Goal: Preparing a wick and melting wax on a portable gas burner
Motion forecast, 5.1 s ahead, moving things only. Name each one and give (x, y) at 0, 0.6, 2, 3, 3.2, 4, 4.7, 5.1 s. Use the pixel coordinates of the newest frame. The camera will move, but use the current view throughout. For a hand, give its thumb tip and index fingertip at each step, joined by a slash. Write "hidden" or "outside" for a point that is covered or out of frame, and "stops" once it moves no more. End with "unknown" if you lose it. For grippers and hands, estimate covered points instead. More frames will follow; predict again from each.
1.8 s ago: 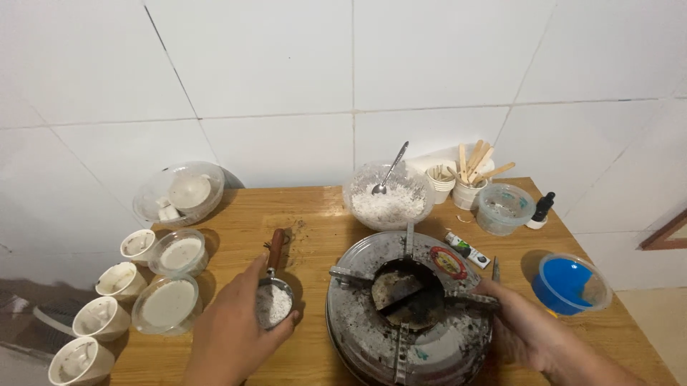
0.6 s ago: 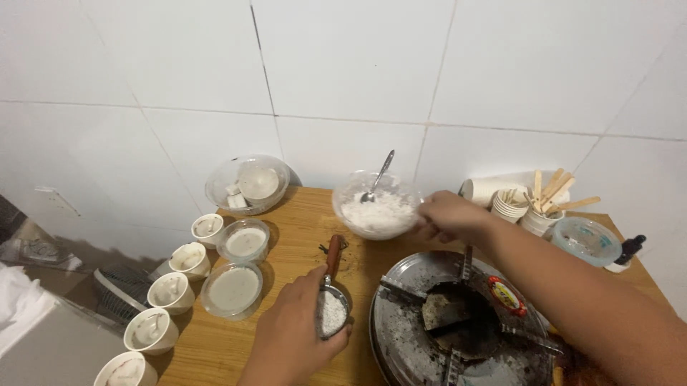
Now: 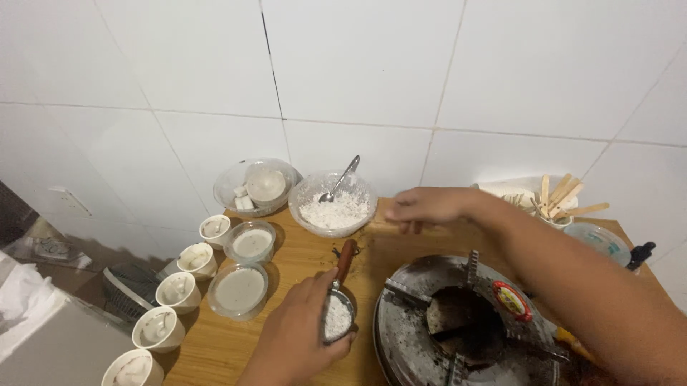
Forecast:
round metal portable burner: (468, 327) (467, 336) (453, 286) (467, 285) (463, 287) (468, 290) (459, 285) (458, 289)
small metal pan with wooden handle: (336, 311) (352, 302) (340, 284) stops
left hand: (352, 337)/(336, 270) (366, 328)/(349, 268) (350, 311)/(337, 255) unknown
right hand: (387, 216)/(397, 225) (452, 273)/(444, 264) (474, 212)/(462, 220) (510, 312)/(499, 253) (499, 320)/(506, 270) (500, 336)/(520, 288) (487, 321)/(501, 246) (482, 331)/(498, 264)

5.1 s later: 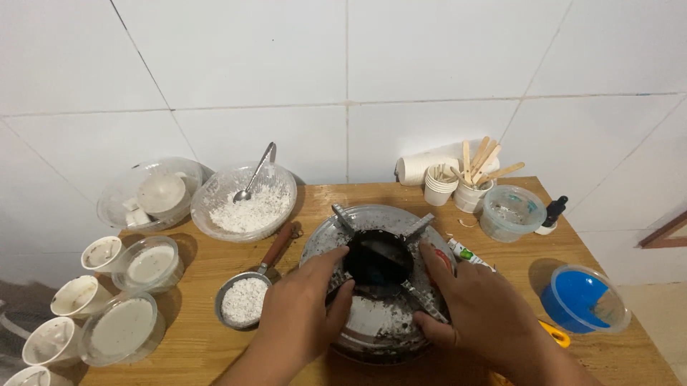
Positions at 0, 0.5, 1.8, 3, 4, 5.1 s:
round metal portable burner: (379, 281) (380, 279) (386, 247) (393, 301) (393, 308) (382, 303)
yellow-handled knife: (551, 333) (551, 333) (551, 333) (551, 333) (491, 299) (454, 204)
left hand: (350, 285)/(347, 248) (350, 285)/(355, 256) (339, 289)/(333, 270) (352, 315)/(337, 308) (368, 322)/(360, 300) (346, 305)/(351, 275)
right hand: (412, 317)/(423, 243) (414, 327)/(429, 228) (473, 209)/(448, 195) (413, 273)/(426, 270) (522, 349)/(496, 356) (527, 171)/(516, 162)

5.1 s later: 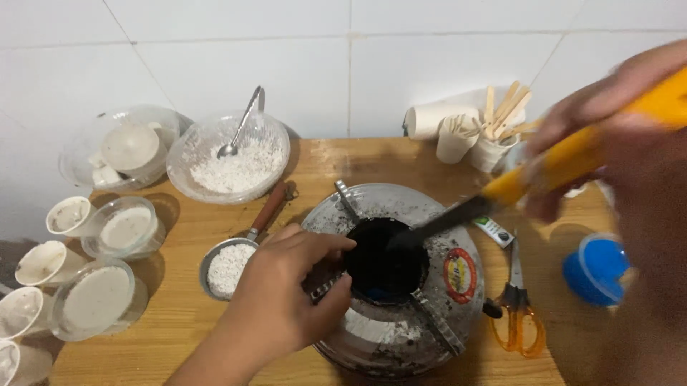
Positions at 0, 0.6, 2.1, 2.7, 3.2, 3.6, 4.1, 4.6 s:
yellow-handled knife: (547, 168) (443, 192) (462, 209) (446, 218) (427, 227) (423, 227) (453, 210) (444, 221)
left hand: (346, 281)/(352, 246) (350, 308)/(363, 293) (351, 323)/(363, 295) (348, 325)/(363, 295) (352, 327)/(364, 296) stops
right hand: (615, 118)/(588, 106) (442, 198)/(435, 196) (469, 217)/(458, 211) (449, 227)/(438, 222) (425, 238)/(417, 236) (420, 238)/(413, 233) (447, 216)/(441, 218) (440, 230)/(434, 224)

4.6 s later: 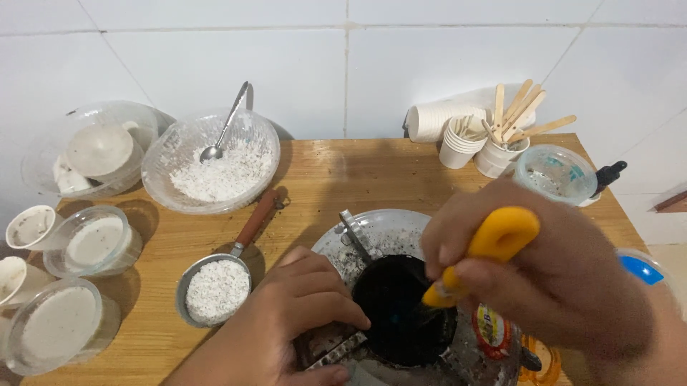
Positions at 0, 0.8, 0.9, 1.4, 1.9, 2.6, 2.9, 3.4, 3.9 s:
yellow-handled knife: (472, 263) (467, 235) (466, 236) (454, 241) (443, 267) (474, 251) (487, 265) (479, 276) (493, 281)
right hand: (460, 263)/(452, 253) (446, 221)/(453, 217) (445, 221)/(452, 218) (435, 231)/(437, 227) (426, 249)/(423, 245) (459, 220)/(460, 220) (469, 223)/(464, 225) (458, 237)/(454, 238) (469, 230)/(464, 232)

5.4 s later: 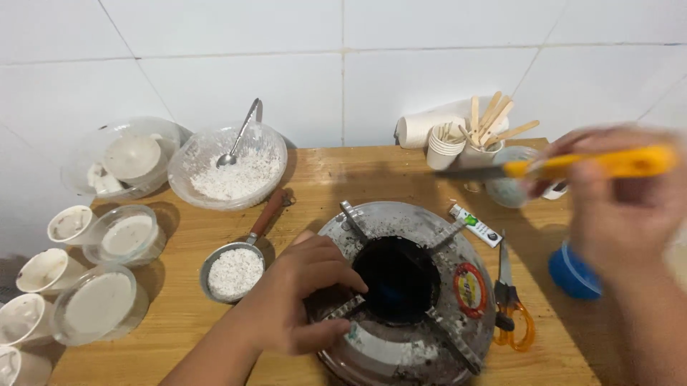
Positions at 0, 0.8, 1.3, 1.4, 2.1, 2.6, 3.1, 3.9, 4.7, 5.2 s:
round metal portable burner: (397, 293) (405, 320) stops
yellow-handled knife: (553, 167) (413, 212) stops
orange-handled scissors: (509, 300) (509, 300) (509, 300) (509, 300) (520, 295) (523, 280) (531, 279) (504, 226) (501, 198) (477, 214)
left hand: (352, 328)/(365, 294) (335, 320)/(359, 305) (336, 323)/(358, 306) (332, 321)/(358, 306) (333, 323)/(357, 302) (340, 325)/(358, 303) (343, 324)/(359, 300) (352, 324)/(360, 301) (371, 298)/(367, 251) (484, 323)/(659, 227)
right hand: (586, 164)/(588, 151) (470, 212)/(457, 222) (484, 206)/(489, 213) (488, 211)/(502, 215) (522, 307)/(526, 292) (527, 306)/(527, 289) (537, 303)/(526, 280) (499, 242)/(533, 237) (498, 220)/(519, 234) (497, 244)/(465, 230)

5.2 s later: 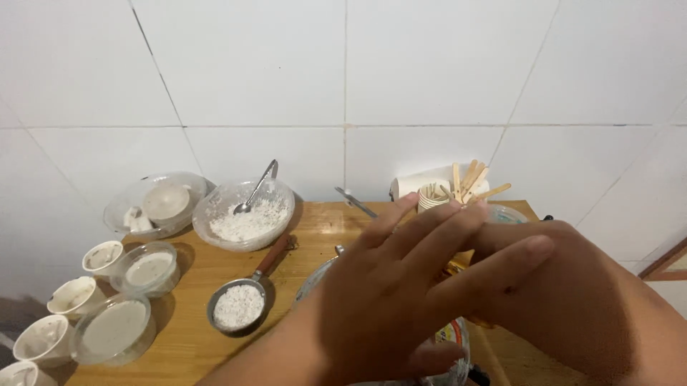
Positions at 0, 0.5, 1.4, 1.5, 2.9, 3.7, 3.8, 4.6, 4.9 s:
orange-handled scissors: (429, 247) (405, 268) (327, 184) (297, 184) (256, 210) stops
white and green lighter: (452, 275) (452, 275) (452, 275) (452, 275) (405, 230) (399, 235) (397, 233) (399, 237) (405, 228)
short white wick string: hidden (328, 203) (330, 231) (330, 235) (370, 215) (376, 216) (375, 215) stops
left hand: (445, 347)/(531, 245) (469, 313)/(457, 196) (351, 211)/(376, 145) (272, 192)/(334, 129) (140, 159)/(198, 152) (158, 157)/(215, 152) (160, 157)/(214, 153) (158, 156)/(215, 152) (152, 155)/(208, 151)
right hand: (460, 281)/(434, 269) (424, 258)/(407, 246) (439, 195)/(441, 208) (432, 231)/(449, 237) (415, 185)/(404, 261) (399, 205)/(415, 262) (397, 211)/(416, 260) (397, 204)/(412, 266) (411, 191)/(416, 260)

